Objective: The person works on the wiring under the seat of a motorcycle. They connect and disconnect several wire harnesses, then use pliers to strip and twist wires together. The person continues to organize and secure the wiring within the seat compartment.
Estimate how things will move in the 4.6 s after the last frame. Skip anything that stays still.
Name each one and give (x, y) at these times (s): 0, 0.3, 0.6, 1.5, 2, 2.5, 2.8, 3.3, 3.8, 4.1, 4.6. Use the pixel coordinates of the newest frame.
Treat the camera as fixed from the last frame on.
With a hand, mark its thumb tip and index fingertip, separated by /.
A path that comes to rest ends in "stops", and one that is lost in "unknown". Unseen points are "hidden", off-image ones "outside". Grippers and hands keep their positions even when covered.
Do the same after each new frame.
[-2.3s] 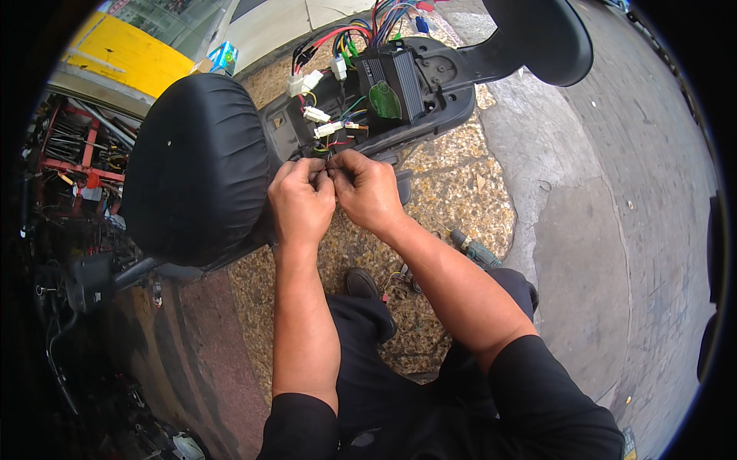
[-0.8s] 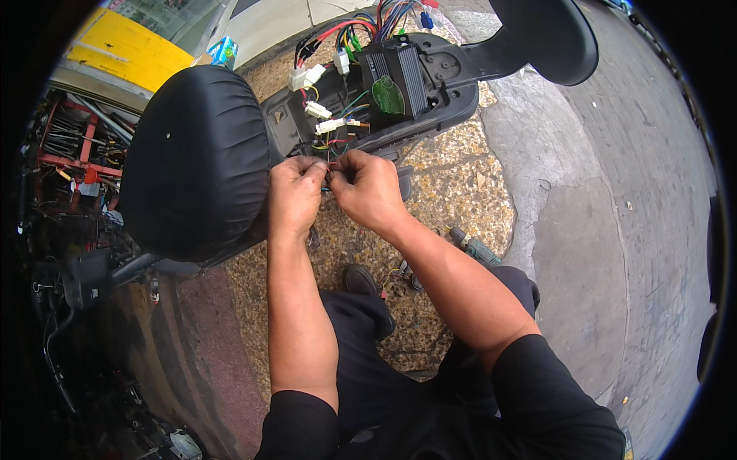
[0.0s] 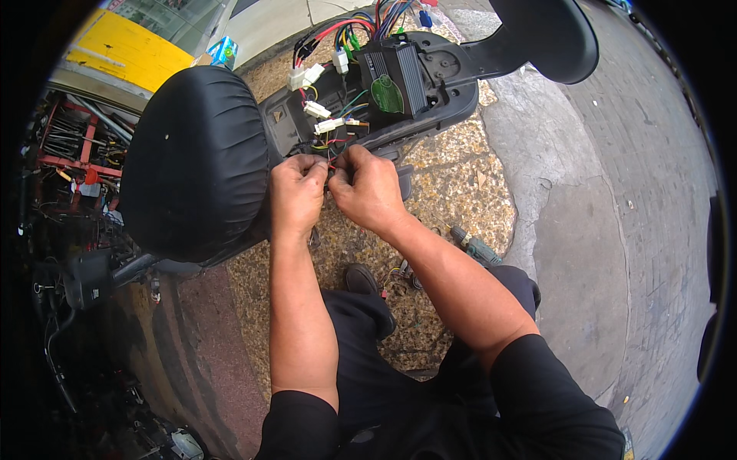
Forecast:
thin red and black wires: (332, 163) (333, 163) (331, 164) (331, 159) (337, 159) (349, 161) (340, 157) stops
left hand: (323, 163)/(324, 164) (323, 160)/(327, 163) (324, 159)/(328, 162) (328, 163)/(333, 163) (335, 166)/(342, 163) stops
right hand: (338, 173)/(345, 171) (338, 172)/(342, 159) (338, 173)/(335, 160) (336, 164)/(342, 158) (343, 158)/(352, 157) (364, 172)/(358, 155) (356, 167)/(344, 159) (350, 163)/(355, 161) (354, 165)/(346, 159) (348, 161)/(353, 160) (354, 164)/(347, 157)

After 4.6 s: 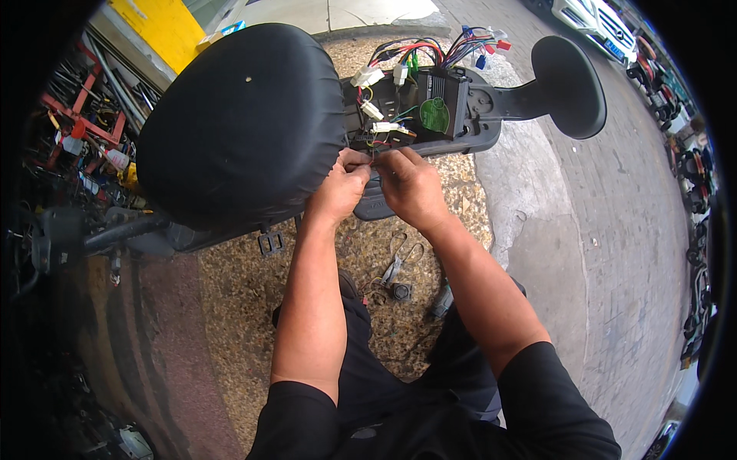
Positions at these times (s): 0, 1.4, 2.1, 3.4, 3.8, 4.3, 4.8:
thin red and black wires: (373, 160) (368, 165) (366, 165) (363, 165) stops
left hand: (368, 169)/(370, 166) (363, 174)/(367, 168) (361, 173)/(365, 169) (356, 182)/(357, 178) (360, 179)/(356, 174) (360, 168)/(356, 172) (353, 169)/(355, 175)
right hand: (385, 168)/(381, 160) (373, 169)/(372, 174) (368, 168)/(371, 166) (367, 169)/(364, 174) (370, 181)/(366, 178) (370, 190)/(367, 185) (369, 170)/(360, 173)

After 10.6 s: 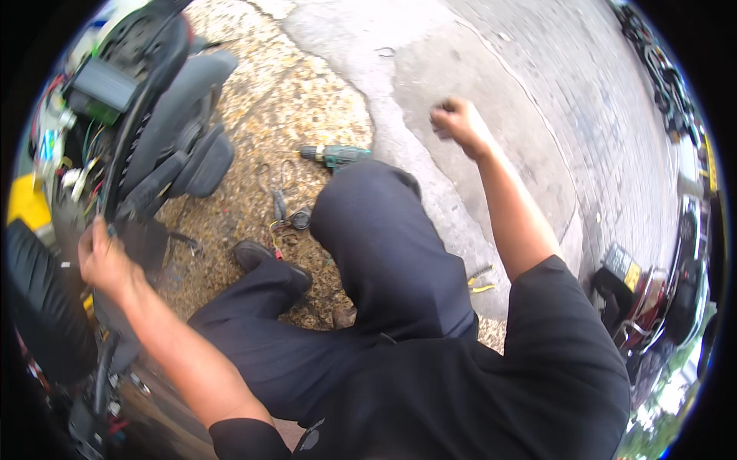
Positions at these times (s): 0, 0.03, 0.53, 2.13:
thin red and black wires: (98, 212) (97, 212) hidden (118, 211)
yellow-handled wire stripping pliers: (479, 281) (479, 281) (477, 279) (462, 161)
left hand: (97, 210)/(98, 215) (95, 214)/(97, 218) (80, 229)/(81, 232) (122, 214)/(123, 211)
right hand: (431, 113)/(430, 114) (444, 137)/(442, 138) (463, 288)/(461, 288) (471, 177)/(459, 165)

